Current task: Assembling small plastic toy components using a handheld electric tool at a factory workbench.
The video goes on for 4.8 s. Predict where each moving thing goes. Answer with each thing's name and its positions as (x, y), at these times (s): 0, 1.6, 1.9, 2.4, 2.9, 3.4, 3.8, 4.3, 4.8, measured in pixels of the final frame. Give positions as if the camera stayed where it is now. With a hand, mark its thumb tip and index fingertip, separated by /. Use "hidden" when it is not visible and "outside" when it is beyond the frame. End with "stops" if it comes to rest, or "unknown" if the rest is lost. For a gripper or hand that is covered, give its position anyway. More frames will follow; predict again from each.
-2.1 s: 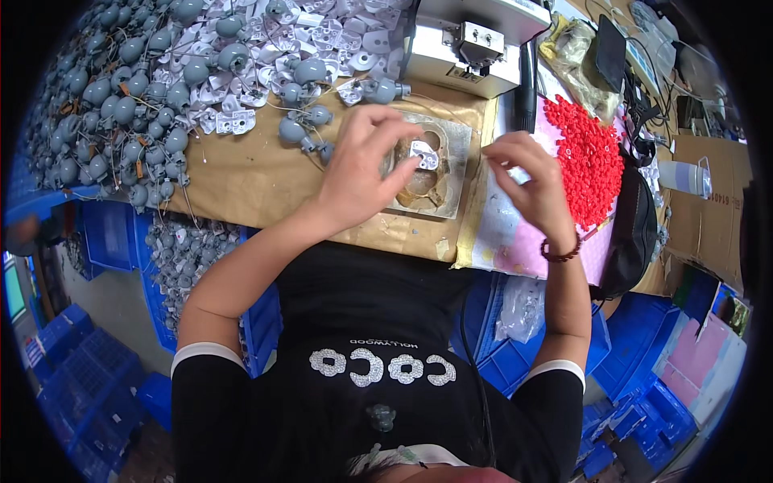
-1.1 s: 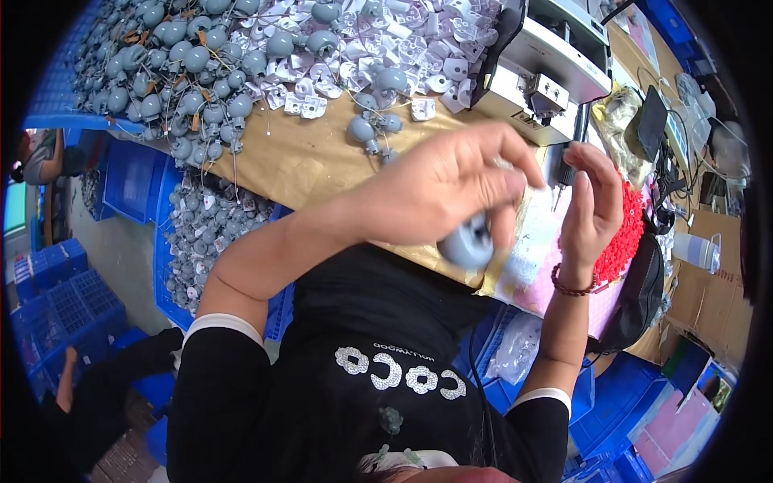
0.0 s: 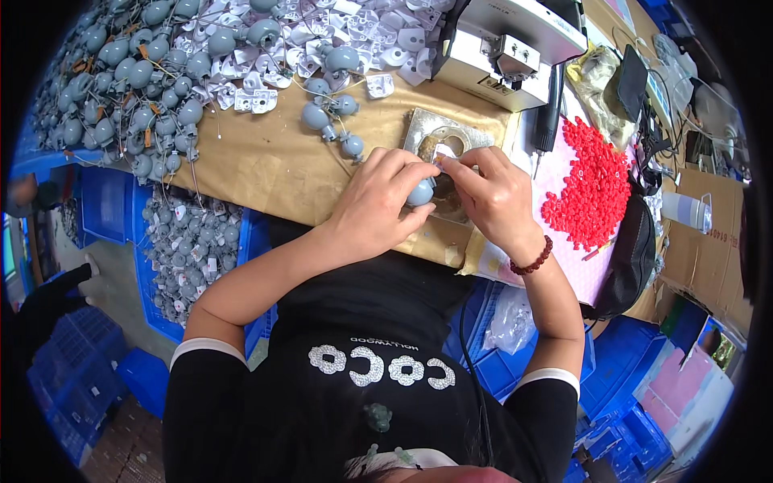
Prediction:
black electric screwdriver: (547, 115) (547, 115) (547, 115) (545, 122) (649, 124) (551, 47) (602, 116) (584, 146) (583, 174)
grey corded toy figure: (420, 191) (464, 152) (456, 147) (458, 147) (458, 148) (456, 147) stops
white plastic base plate: (443, 153) (446, 156) (440, 153) (454, 166) (454, 164) (453, 164) (453, 164) hidden hidden
left hand: (424, 206)/(434, 172) (421, 183)/(441, 164) (428, 177)/(436, 162) (439, 168)/(453, 144) stops
right hand: (462, 184)/(448, 161) (469, 170)/(467, 131) (456, 164)/(461, 125) (546, 86)/(567, 77) (640, 90)/(671, 79) (530, 8)/outside (515, 106)/(552, 41) (487, 134)/(536, 75) (474, 159)/(525, 105)

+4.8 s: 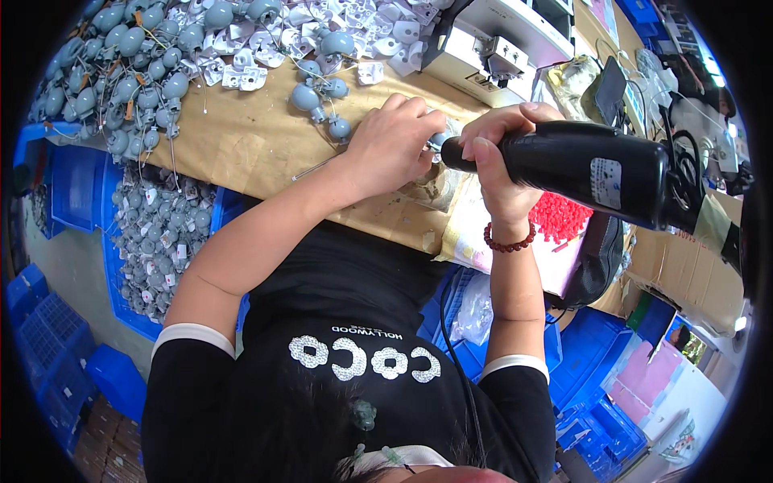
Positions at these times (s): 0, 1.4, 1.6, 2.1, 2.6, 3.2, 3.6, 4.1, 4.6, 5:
black electric screwdriver: (568, 163) hidden hidden (524, 117) stops
grey corded toy figure: (438, 140) (167, 213) (118, 292) hidden hidden hidden hidden hidden hidden hidden
grey corded toy figure: (336, 88) (336, 88) (336, 88) (336, 88) (336, 88) (336, 88) (336, 88) (335, 87) (320, 107) (433, 177)
white plastic base plate: (370, 72) (370, 72) (370, 72) (370, 72) (370, 72) (380, 60) (431, 153) (427, 144) stops
small red plastic piece: hidden hidden hidden hidden hidden (541, 159) (456, 154) hidden hidden hidden
left hand: (424, 154)/(435, 133) (179, 232)/(154, 213) (128, 286)/(113, 283) (281, 345)/(283, 340) (241, 318)/(244, 319) (369, 85)/(378, 77) (428, 165)/(436, 138) (311, 99)/(322, 82) (353, 46)/(370, 33) (463, 156)/(495, 55)
right hand: (465, 144)/(518, 99) (498, 105)/(479, 98) (510, 114)/(495, 107) (550, 156)/(551, 143) (553, 160)/(553, 153) (543, 166)/(546, 156) (455, 159)/(469, 153) (428, 164)/(434, 149) (391, 86)/(403, 31) (460, 110)/(455, 87)

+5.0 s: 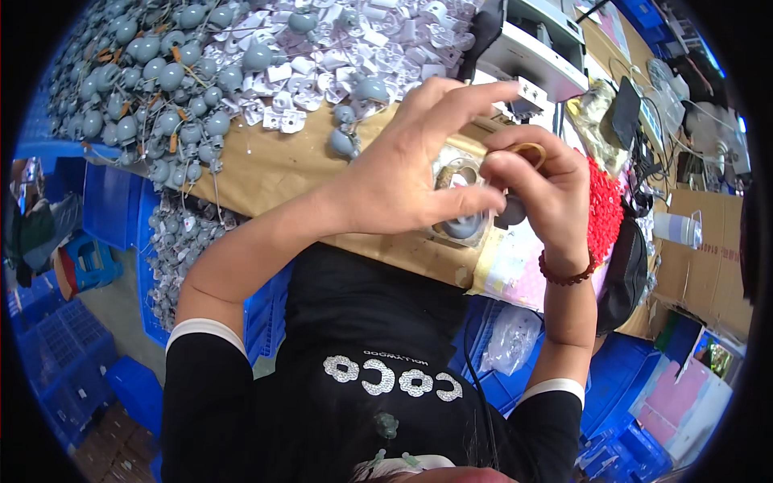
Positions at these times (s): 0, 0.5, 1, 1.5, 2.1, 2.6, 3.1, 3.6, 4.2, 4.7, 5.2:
black electric screwdriver: (548, 152) (548, 152) (548, 152) (548, 152) (548, 152) (548, 152) (548, 152) (651, 175) (597, 97) (605, 161) (597, 182)
grey corded toy figure: (465, 221) (413, 212) (421, 226) (497, 219) (512, 181) (470, 179) (471, 178) (466, 174) (470, 176) (470, 182) (469, 183)
left hand: (492, 203)/(517, 109) (436, 217)/(440, 197) (432, 229)/(436, 210) (434, 214)/(460, 191) (442, 209)/(456, 192) (440, 207)/(455, 193) (455, 195)/(464, 180) (454, 195)/(467, 177) (455, 195)/(466, 175) (455, 195)/(462, 179) (454, 194)/(462, 180)
right hand: (488, 160)/(483, 139) (488, 203)/(483, 191) (477, 218)/(462, 190) (520, 215)/(520, 192) (507, 195)/(524, 176) (470, 194)/(476, 157) (549, 138)/(565, 122) (625, 139)/(665, 128) (543, 86)/(565, 48) (508, 158)/(564, 97) (508, 167)/(568, 110)

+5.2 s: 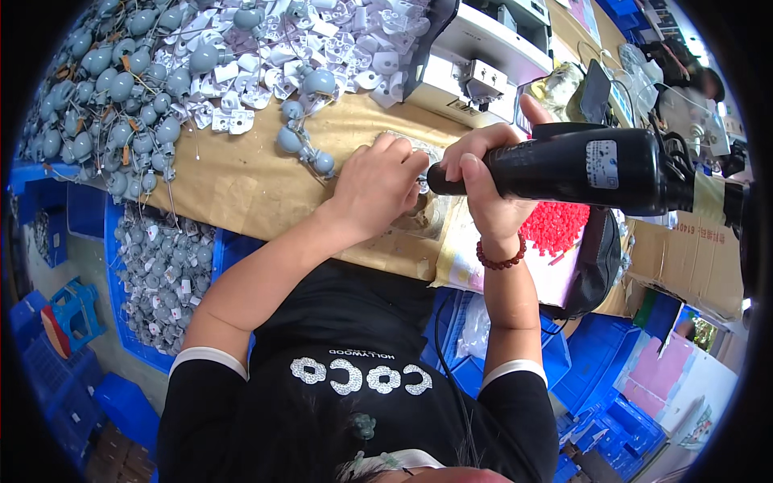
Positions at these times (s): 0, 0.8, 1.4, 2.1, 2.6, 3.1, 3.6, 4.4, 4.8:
black electric screwdriver: (562, 167) (565, 175) (553, 194) (542, 163) (504, 134) stops
grey corded toy figure: (425, 173) (427, 172) (427, 169) (421, 167) (427, 176) (423, 179) (389, 191) hidden hidden
left hand: (409, 185)/(417, 170) (410, 188)/(415, 169) (412, 185)/(416, 167) (410, 184)/(418, 159) (411, 190)/(420, 171) (416, 188)/(420, 172) (369, 209)/(374, 180) (271, 246)/(278, 226) (271, 106)/(276, 87)
right hand: (462, 155)/(527, 91) (460, 162)/(528, 96) (447, 177)/(514, 114) (439, 168)/(487, 109) (491, 150)/(502, 133) (460, 136)/(461, 128) (464, 117)/(450, 94) outside outside

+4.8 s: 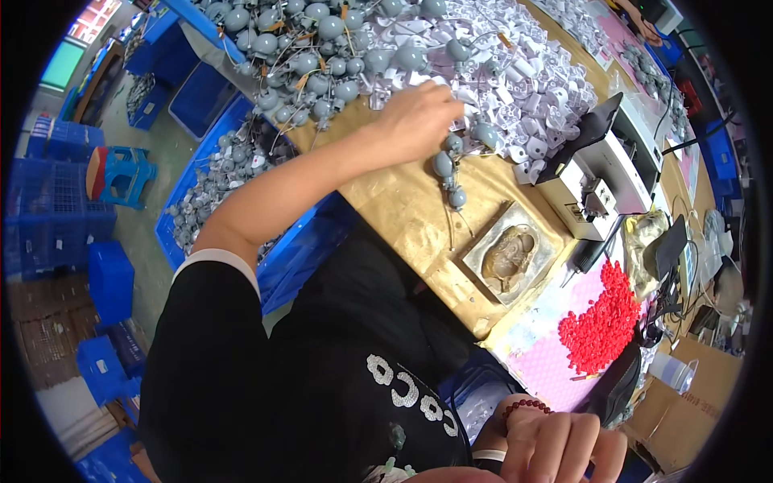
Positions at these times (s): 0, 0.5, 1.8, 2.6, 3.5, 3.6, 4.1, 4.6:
grey corded toy figure: (442, 164) (442, 164) (442, 164) (442, 164) (442, 164) (442, 164) (460, 132) (530, 253)
grey corded toy figure: (483, 135) (483, 135) (483, 135) (513, 144) (475, 152) (487, 137) (524, 131) (524, 131)
white plastic base plate: hidden (416, 145) (522, 251) (519, 248) stops
left hand: (443, 129)/(454, 118) (401, 149)/(410, 140) (500, 216)/(515, 195) (502, 113)/(490, 119) (508, 121)/(491, 122) (518, 108)/(509, 117) (445, 143)/(462, 144) (527, 215)/(527, 218)
right hand: outside outside/(607, 476) (593, 307)/(593, 302) (517, 264)/(524, 255) (512, 264)/(518, 252) (513, 263)/(519, 252) (513, 264)/(518, 254) (524, 273)/(560, 249)

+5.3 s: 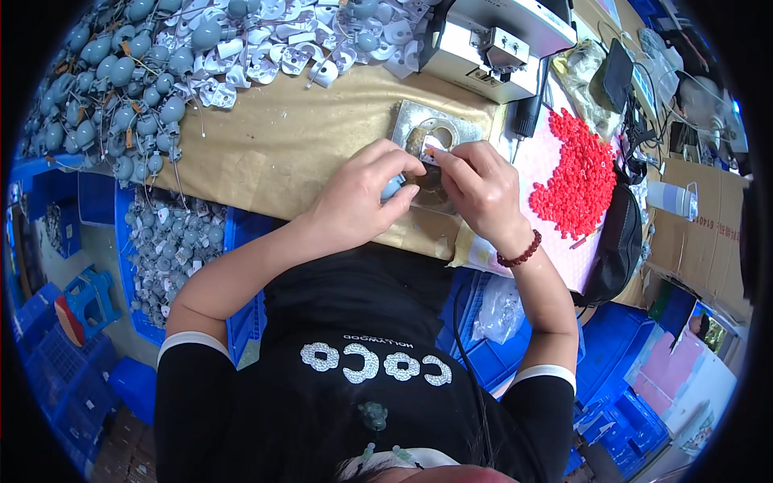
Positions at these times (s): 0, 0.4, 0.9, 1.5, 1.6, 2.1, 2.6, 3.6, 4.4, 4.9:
black electric screwdriver: (529, 109) (529, 109) (529, 109) (529, 109) (529, 109) (529, 109) (525, 112) (597, 83) (582, 137) (578, 125)
grey corded toy figure: (393, 186) (430, 174) (474, 162) (453, 145) (447, 145) (444, 137) (452, 136) (445, 137) stops
left hand: (408, 190)/(417, 171) (403, 179)/(430, 152) (408, 178)/(424, 151) (408, 178)/(424, 156) (408, 178)/(423, 157) (425, 162)/(437, 141) (430, 159)/(440, 139) (431, 160)/(437, 134) stops
right hand: (445, 174)/(441, 159) (449, 178)/(444, 166) (466, 169)/(459, 150) (455, 161)/(454, 132) (451, 159)/(449, 129) (439, 151)/(451, 117) (528, 76)/(546, 71) (521, 70)/(542, 33) (472, 129)/(511, 82) (485, 119)/(521, 70)

